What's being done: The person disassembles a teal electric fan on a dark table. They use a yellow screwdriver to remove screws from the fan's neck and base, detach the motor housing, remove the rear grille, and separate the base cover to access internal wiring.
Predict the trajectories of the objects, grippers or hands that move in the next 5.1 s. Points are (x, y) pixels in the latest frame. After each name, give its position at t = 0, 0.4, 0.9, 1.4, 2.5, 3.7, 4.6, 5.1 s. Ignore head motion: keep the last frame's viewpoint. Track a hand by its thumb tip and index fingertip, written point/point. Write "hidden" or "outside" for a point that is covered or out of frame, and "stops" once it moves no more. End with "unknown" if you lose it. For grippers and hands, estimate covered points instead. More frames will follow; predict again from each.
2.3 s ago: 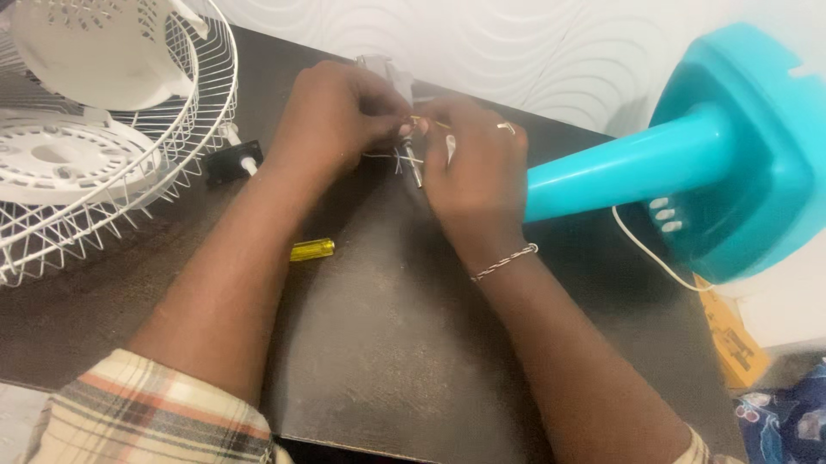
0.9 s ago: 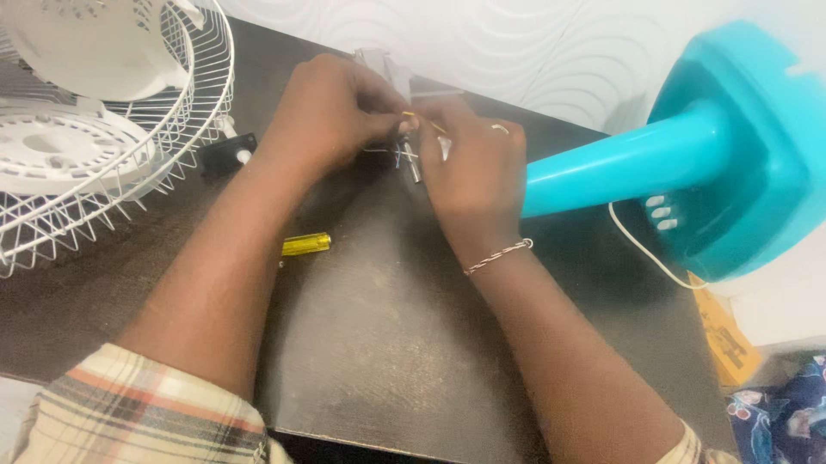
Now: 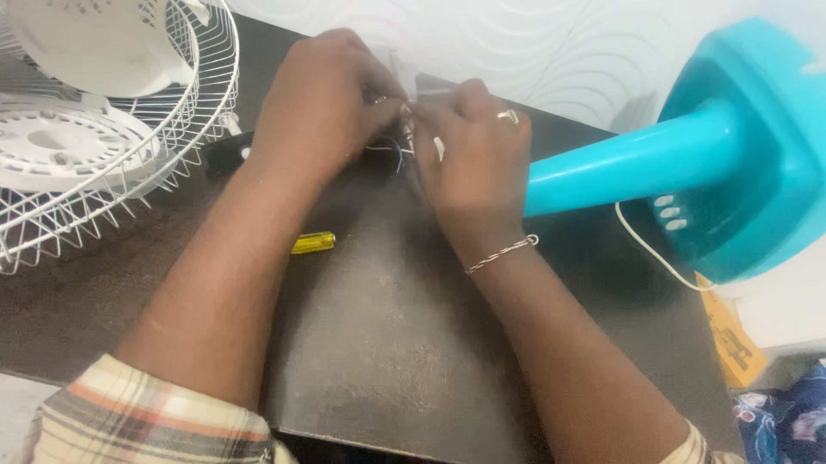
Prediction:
thin colored fan wires: (405, 129) (405, 133) (395, 133) (390, 128) (400, 134) (396, 132) (392, 137) (393, 141)
left hand: (399, 111)/(395, 94) (397, 110)/(384, 102) (390, 114)/(382, 118) (376, 103)/(373, 107) (378, 113)/(376, 85) (378, 120)/(376, 107) (383, 123)/(387, 105) (388, 126)/(387, 109)
right hand: (419, 126)/(418, 112) (417, 123)/(412, 105) (409, 127)/(401, 104) (391, 124)/(397, 112) (395, 136)/(400, 122) (390, 128)/(400, 124) (411, 127)/(401, 118) (409, 129)/(402, 115)

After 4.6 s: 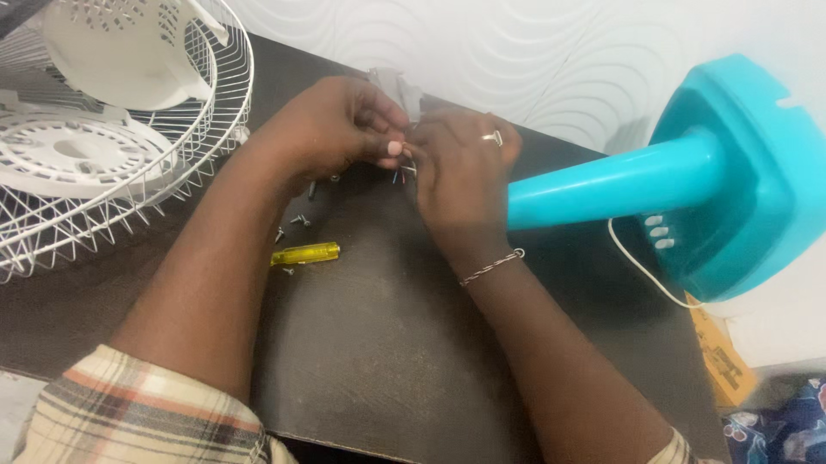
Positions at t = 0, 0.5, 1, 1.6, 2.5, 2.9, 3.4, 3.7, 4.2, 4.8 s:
left hand: (396, 143)/(400, 126) (401, 146)/(399, 130) (400, 149)/(402, 135) (397, 157)/(408, 134) (395, 140)/(402, 110) stops
right hand: (422, 148)/(414, 139) (420, 149)/(415, 136) (420, 152)/(413, 137) (408, 149)/(419, 139) (413, 142)/(419, 131) (398, 144)/(417, 140) (401, 144)/(417, 144) (402, 145)/(416, 143) (407, 149)/(417, 140) (409, 142)/(418, 141)

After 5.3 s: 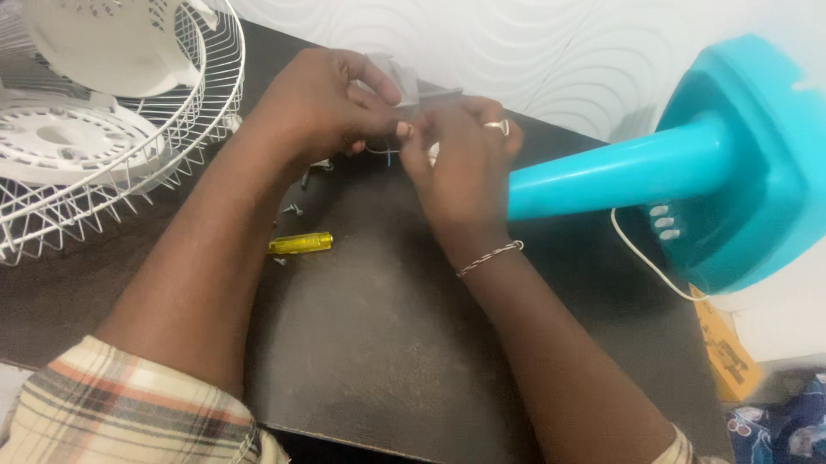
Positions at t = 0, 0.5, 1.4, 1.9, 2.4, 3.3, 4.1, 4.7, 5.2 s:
left hand: (400, 133)/(387, 103) (395, 129)/(385, 103) (395, 136)/(383, 111) (399, 138)/(391, 120) (400, 139)/(398, 137) (400, 134)/(389, 130) (400, 142)/(392, 130) (396, 138)/(391, 133) (386, 129)/(395, 123)
right hand: (402, 130)/(419, 128) (403, 136)/(422, 116) (403, 137)/(419, 127) (397, 140)/(416, 136) (397, 136)/(417, 129) (407, 142)/(412, 122) (412, 142)/(416, 102) (406, 141)/(423, 99) (447, 127)/(450, 100)

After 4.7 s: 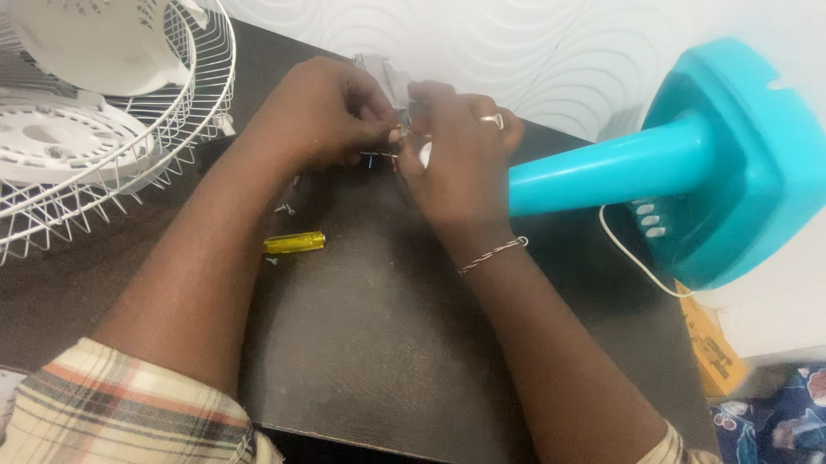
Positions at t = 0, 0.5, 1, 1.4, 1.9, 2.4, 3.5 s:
left hand: (389, 131)/(383, 125) (378, 122)/(387, 116) (389, 82)/(386, 75) (380, 185)/(381, 176) (371, 160)/(385, 145) (377, 160)/(388, 145) (382, 172)/(385, 157)
right hand: (398, 134)/(415, 91) (440, 120)/(443, 93) (453, 112)/(451, 102) (447, 141)/(447, 144) (451, 142)/(451, 140) (450, 135)/(448, 114) (440, 119)/(444, 113)

